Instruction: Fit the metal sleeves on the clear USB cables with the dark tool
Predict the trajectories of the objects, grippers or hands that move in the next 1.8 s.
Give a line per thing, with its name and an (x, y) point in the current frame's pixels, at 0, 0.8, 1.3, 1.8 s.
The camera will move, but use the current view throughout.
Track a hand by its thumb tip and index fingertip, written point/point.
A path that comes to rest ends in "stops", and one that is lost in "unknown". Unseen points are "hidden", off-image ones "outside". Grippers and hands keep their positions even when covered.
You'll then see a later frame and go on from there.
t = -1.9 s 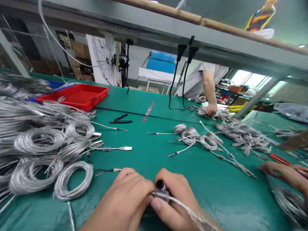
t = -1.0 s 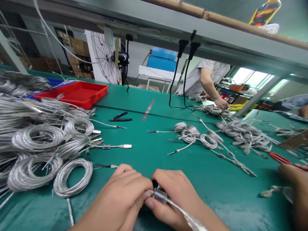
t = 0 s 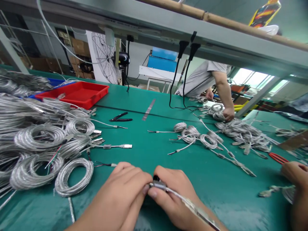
coiled clear USB cable: (159, 185) (154, 184) (158, 192) (159, 195)
black and white marker pen: (156, 178) (163, 178) (161, 183) (162, 187)
left hand: (143, 185)/(150, 194) (146, 183)/(153, 185) (151, 192)/(156, 196) unknown
right hand: (147, 184)/(147, 171) (155, 189)/(160, 189) (154, 202)/(156, 192) (155, 203)/(160, 199)

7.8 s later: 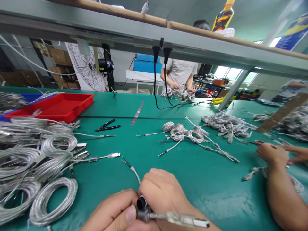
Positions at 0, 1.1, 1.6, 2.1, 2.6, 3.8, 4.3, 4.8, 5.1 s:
coiled clear USB cable: (145, 216) outside outside (142, 203) (129, 186) hidden hidden (109, 157) (113, 154)
black and white marker pen: (142, 203) (150, 221) (149, 218) (156, 189) (150, 169) (148, 164) (149, 162) (150, 155) (144, 156)
right hand: (128, 199)/(129, 187) (124, 211)/(154, 211) (143, 226)/(149, 212) (145, 186)/(154, 202) (140, 170)/(147, 175) (149, 165)/(148, 164) (150, 162)/(147, 161) (149, 154)/(142, 156) (141, 156)/(138, 155)

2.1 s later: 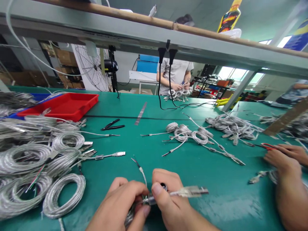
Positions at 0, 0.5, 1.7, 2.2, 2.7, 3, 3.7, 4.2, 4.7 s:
coiled clear USB cable: (150, 200) (136, 184) hidden hidden (117, 155) (121, 153) (130, 167) (128, 163) (122, 158)
black and white marker pen: (163, 188) (156, 169) (153, 164) (153, 161) (156, 154) (150, 155) (134, 171) (151, 178) (157, 174)
left hand: (147, 202)/(148, 203) (137, 182)/(134, 196) unknown
right hand: (153, 184)/(161, 200) (146, 169)/(152, 174) (154, 165)/(152, 164) (154, 161)/(152, 160) (155, 153)/(148, 155) (149, 155)/(144, 154) (131, 171)/(130, 158) (148, 153)/(142, 151) (153, 155)/(158, 156)

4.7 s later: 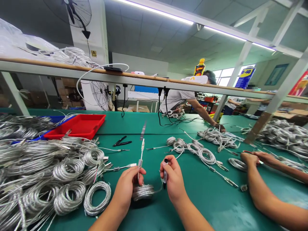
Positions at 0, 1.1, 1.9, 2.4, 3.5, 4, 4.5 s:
coiled clear USB cable: (140, 164) (141, 161) (143, 163) (153, 174) (141, 163) (149, 169) (152, 172)
black and white marker pen: (165, 174) (165, 168) (167, 171) (155, 170) (161, 177) (163, 178) (153, 180)
left hand: (141, 165)/(145, 173) (145, 166)/(146, 169) (146, 165)/(145, 169) (146, 174)/(152, 178) (139, 166)/(141, 170) (145, 171)/(147, 176) (146, 174)/(150, 181)
right hand: (162, 160)/(164, 162) (159, 166)/(159, 169) (160, 166)/(159, 170) (149, 177)/(147, 170) (163, 159)/(151, 161) (159, 159)/(164, 148) (180, 155)/(154, 149)

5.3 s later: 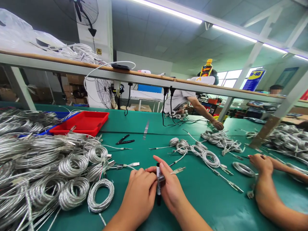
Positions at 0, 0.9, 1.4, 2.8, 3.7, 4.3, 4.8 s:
coiled clear USB cable: (161, 179) (163, 180) (174, 164) (164, 186) (166, 180) (165, 183) (175, 174)
black and white marker pen: (159, 183) (162, 174) (161, 173) (165, 169) (170, 167) (166, 169) (168, 172)
left hand: (154, 180)/(157, 187) (157, 182)/(160, 189) (156, 184)/(162, 191) (160, 188)/(164, 194) (164, 189)/(164, 188) (161, 191)/(161, 188) (164, 192)/(165, 193)
right hand: (160, 161)/(154, 156) (165, 158)/(162, 164) (162, 157)/(158, 165) (171, 160)/(162, 168) (163, 165)/(163, 170) (167, 163)/(160, 165) (164, 169)/(162, 163)

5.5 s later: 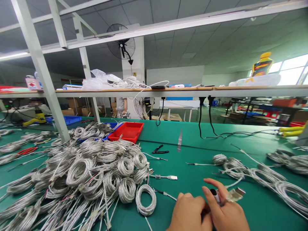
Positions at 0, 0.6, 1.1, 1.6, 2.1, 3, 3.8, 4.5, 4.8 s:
coiled clear USB cable: (224, 202) (212, 209) (210, 205) (212, 204) (210, 199) (210, 200) (204, 194) (206, 195) (203, 193)
black and white marker pen: (215, 196) (216, 190) (215, 190) (214, 191) (212, 191) (212, 204) (217, 203) (221, 207) (221, 209)
left hand: (210, 214)/(210, 216) (208, 215)/(208, 216) (205, 213)/(205, 211) (205, 210)/(206, 214) (199, 202)/(203, 206) (198, 200)/(202, 207) (191, 192)/(197, 198) (193, 196)/(199, 202) (191, 192)/(198, 198)
right hand: (203, 187)/(203, 183) (207, 185)/(203, 181) (210, 183)/(205, 184) (211, 183)/(204, 184) (210, 184)/(203, 181) (211, 183)/(203, 179) (207, 187)/(208, 180) (208, 184)/(206, 181) (208, 188)/(208, 186)

